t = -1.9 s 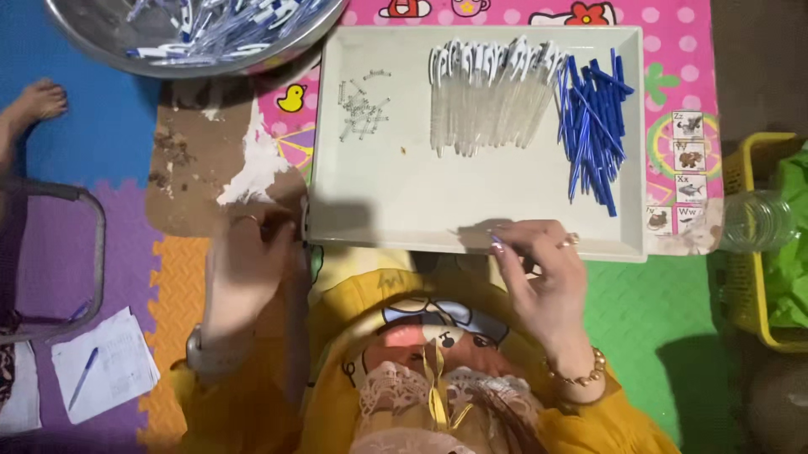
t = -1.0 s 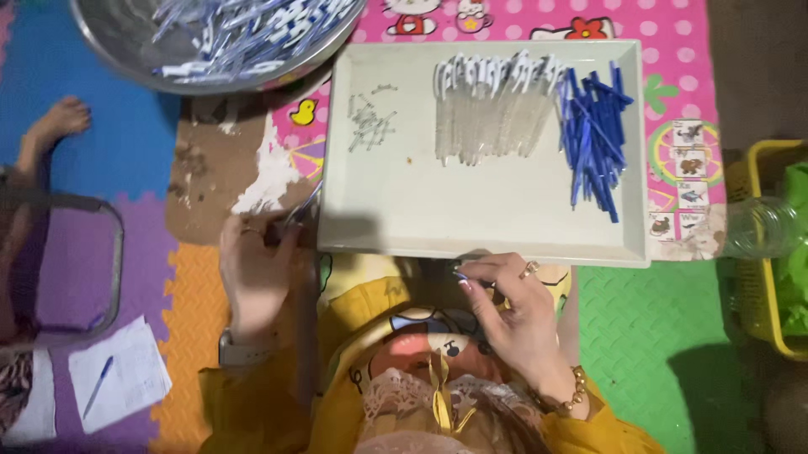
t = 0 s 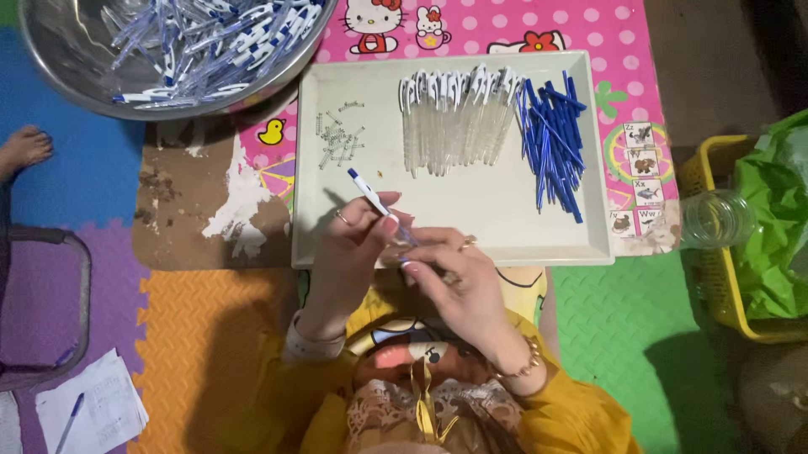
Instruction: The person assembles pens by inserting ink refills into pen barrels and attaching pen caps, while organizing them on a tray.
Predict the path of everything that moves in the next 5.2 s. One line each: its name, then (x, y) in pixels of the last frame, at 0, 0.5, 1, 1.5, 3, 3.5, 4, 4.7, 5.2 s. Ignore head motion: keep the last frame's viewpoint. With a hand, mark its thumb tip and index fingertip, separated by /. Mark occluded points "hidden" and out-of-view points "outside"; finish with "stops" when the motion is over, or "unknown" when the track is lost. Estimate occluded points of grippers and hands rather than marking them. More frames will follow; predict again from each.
clear pen barrel with white clip: (381, 208) (406, 228) (410, 239) (409, 236) (392, 235) (359, 224) (366, 225) (362, 204) (327, 133)
blue ink refill: hidden hidden hidden hidden hidden hidden (416, 224) (422, 214) (509, 205)
thin purple-blue stick: hidden hidden hidden hidden (507, 209) (477, 216) (454, 218) (490, 210) (594, 203)
left hand: (396, 221)/(399, 198) (405, 239)/(411, 201) (411, 245)/(417, 204) (410, 238)/(410, 201) (393, 241)/(406, 221) (363, 228)/(354, 221) (369, 233)/(380, 218) (376, 216)/(375, 195) (336, 143)/(330, 130)
right hand: (410, 260)/(407, 255) (424, 234)/(421, 222) (427, 239)/(422, 230) (432, 239)/(425, 232) (471, 198)/(463, 196) (445, 218)/(443, 215) (430, 225)/(433, 224) (458, 216)/(463, 221) (552, 208)/(558, 210)

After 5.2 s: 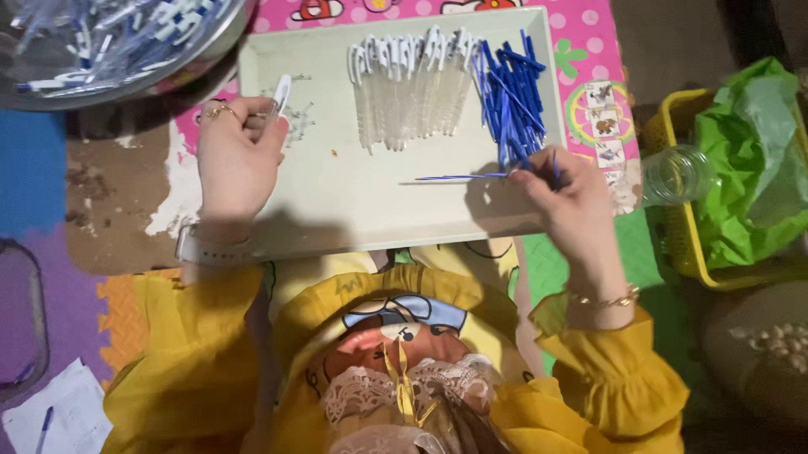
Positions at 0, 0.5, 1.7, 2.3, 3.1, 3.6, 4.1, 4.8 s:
clear pen barrel with white clip: (273, 111) (390, 80) (353, 93) stops
blue ink refill: (470, 177) (506, 125) hidden hidden hidden hidden hidden hidden
bunch of blue and white pens: hidden hidden outside outside outside outside (158, 7) (401, 175)
left hand: (281, 121)/(273, 108) (399, 72)/(385, 48) (228, 21)/outside (187, 44)/outside (89, 20)/outside outside unknown
right hand: (514, 177)/(519, 179) (533, 93)/(552, 99) (483, 89)/(498, 65) (487, 92)/(493, 80) (489, 91)/(495, 82) (495, 92)/(497, 87) (494, 92)/(501, 87) (496, 87)/(503, 82)

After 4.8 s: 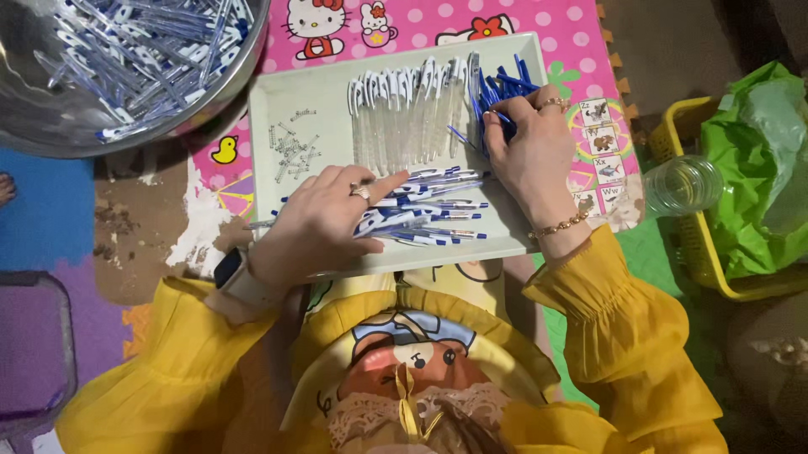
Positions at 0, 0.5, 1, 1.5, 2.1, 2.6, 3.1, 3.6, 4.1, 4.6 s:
bunch of blue and white pens: (398, 208) (367, 213) stops
clear pen barrel with white clip: hidden (354, 256) (354, 256) (361, 256) (359, 263) (367, 256) (389, 264) (352, 254) (359, 251) (363, 253)
left hand: (386, 254)/(404, 173) (359, 261)/(359, 221) (372, 268)/(360, 264) (371, 266)/(361, 251) (366, 255)/(359, 245) (383, 249)/(387, 230) (386, 269)/(406, 272) (351, 251)/(364, 220) (362, 254)/(363, 217) (369, 261)/(363, 224)
right hand: (490, 115)/(496, 110) (478, 126)/(483, 109) (435, 217)/(433, 207) (436, 222)/(429, 211) (435, 225)/(428, 216) (406, 243)/(398, 228) (413, 232)/(407, 217) (389, 240)/(383, 220) (382, 244)/(374, 230) (386, 247)/(378, 239)

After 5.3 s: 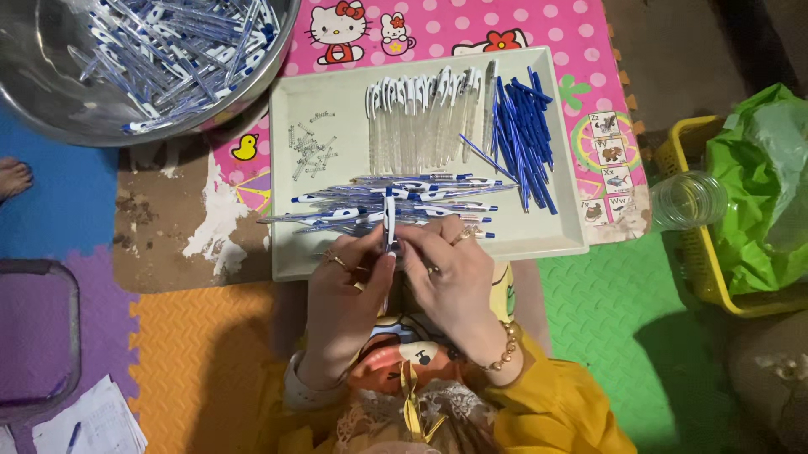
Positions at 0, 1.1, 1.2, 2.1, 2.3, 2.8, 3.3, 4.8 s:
clear pen barrel with white clip: (389, 242) (394, 236) (399, 239) (390, 228) (357, 223) (298, 159) (293, 145) (373, 124)
blue ink refill: hidden hidden hidden (444, 205) (475, 186) (463, 200) (502, 202) (515, 120)
thin purple-blue stick: hidden (456, 218) (454, 211) (520, 187) (534, 183) (519, 193) (560, 190) hidden
left hand: (386, 260)/(382, 226) (379, 250)/(389, 220) (380, 249)/(397, 221) (372, 236)/(396, 219) (345, 238)/(366, 219) (295, 167)/(305, 149) (294, 141)/(287, 140) (354, 182)/(359, 166)
right hand: (409, 241)/(397, 233) (426, 218)/(418, 203) (421, 210)/(414, 208) (451, 185)/(444, 187) (500, 166)/(489, 167) (481, 178)/(473, 182) (518, 177)/(514, 185) (501, 115)/(511, 105)

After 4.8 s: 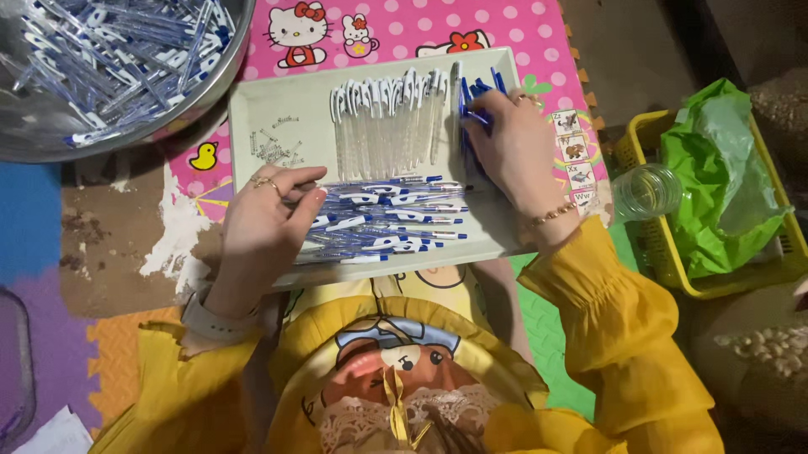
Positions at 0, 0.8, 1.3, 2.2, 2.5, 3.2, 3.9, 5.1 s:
clear pen barrel with white clip: hidden (365, 198) (361, 205) (360, 216) (365, 214) (379, 234) (359, 232) (249, 165)
blue ink refill: hidden hidden hidden hidden hidden hidden (416, 221) (485, 183)
thin purple-blue stick: hidden hidden (448, 185) hidden hidden (447, 187) (453, 210) (548, 187)
left hand: (320, 194)/(324, 176) (361, 201)/(355, 199) (343, 221)/(353, 198) (354, 238)/(357, 209) (357, 240)/(357, 209) (354, 252)/(379, 248) (334, 247)/(350, 231) (237, 149)/(225, 157)
right hand: (466, 120)/(475, 109) (452, 152)/(452, 141) (414, 180)/(403, 167) (380, 214)/(373, 206) (382, 212)/(378, 206) (427, 179)/(425, 190) (410, 205)/(405, 204) (508, 165)/(509, 171)

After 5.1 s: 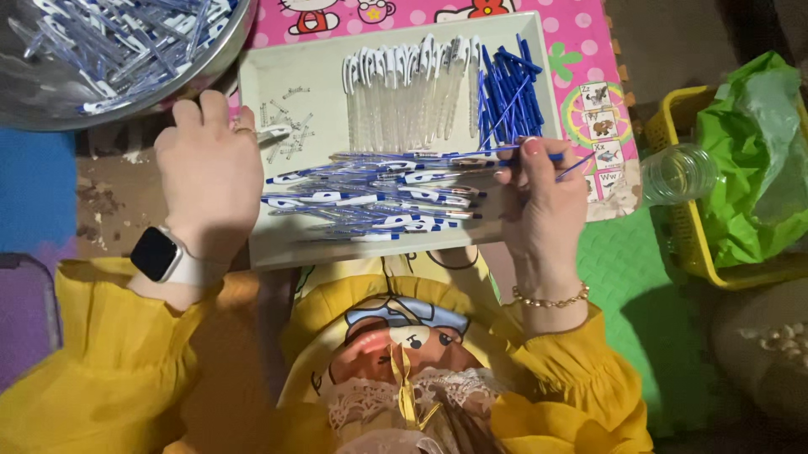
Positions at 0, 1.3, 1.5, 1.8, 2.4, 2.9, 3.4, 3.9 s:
clear pen barrel with white clip: (259, 136) (344, 106) stops
blue ink refill: (505, 160) (510, 108) hidden hidden hidden hidden hidden hidden
blue and white click pen: hidden hidden hidden (397, 168) (388, 191) (397, 191) (391, 198) (389, 199)
left hand: (247, 120)/(235, 128) (368, 132)/(375, 121) (365, 179)/(366, 163) (392, 177)/(387, 162) (381, 174)/(403, 170) (378, 188)/(396, 177) (370, 198)/(389, 182) (367, 203)/(384, 184)
right hand: (531, 141)/(532, 147) (518, 56)/(520, 85) (493, 144)/(470, 140) (455, 187)/(455, 171) (415, 194)/(418, 180) (408, 199)/(409, 191) (403, 205)/(402, 198) (401, 209)/(398, 202)

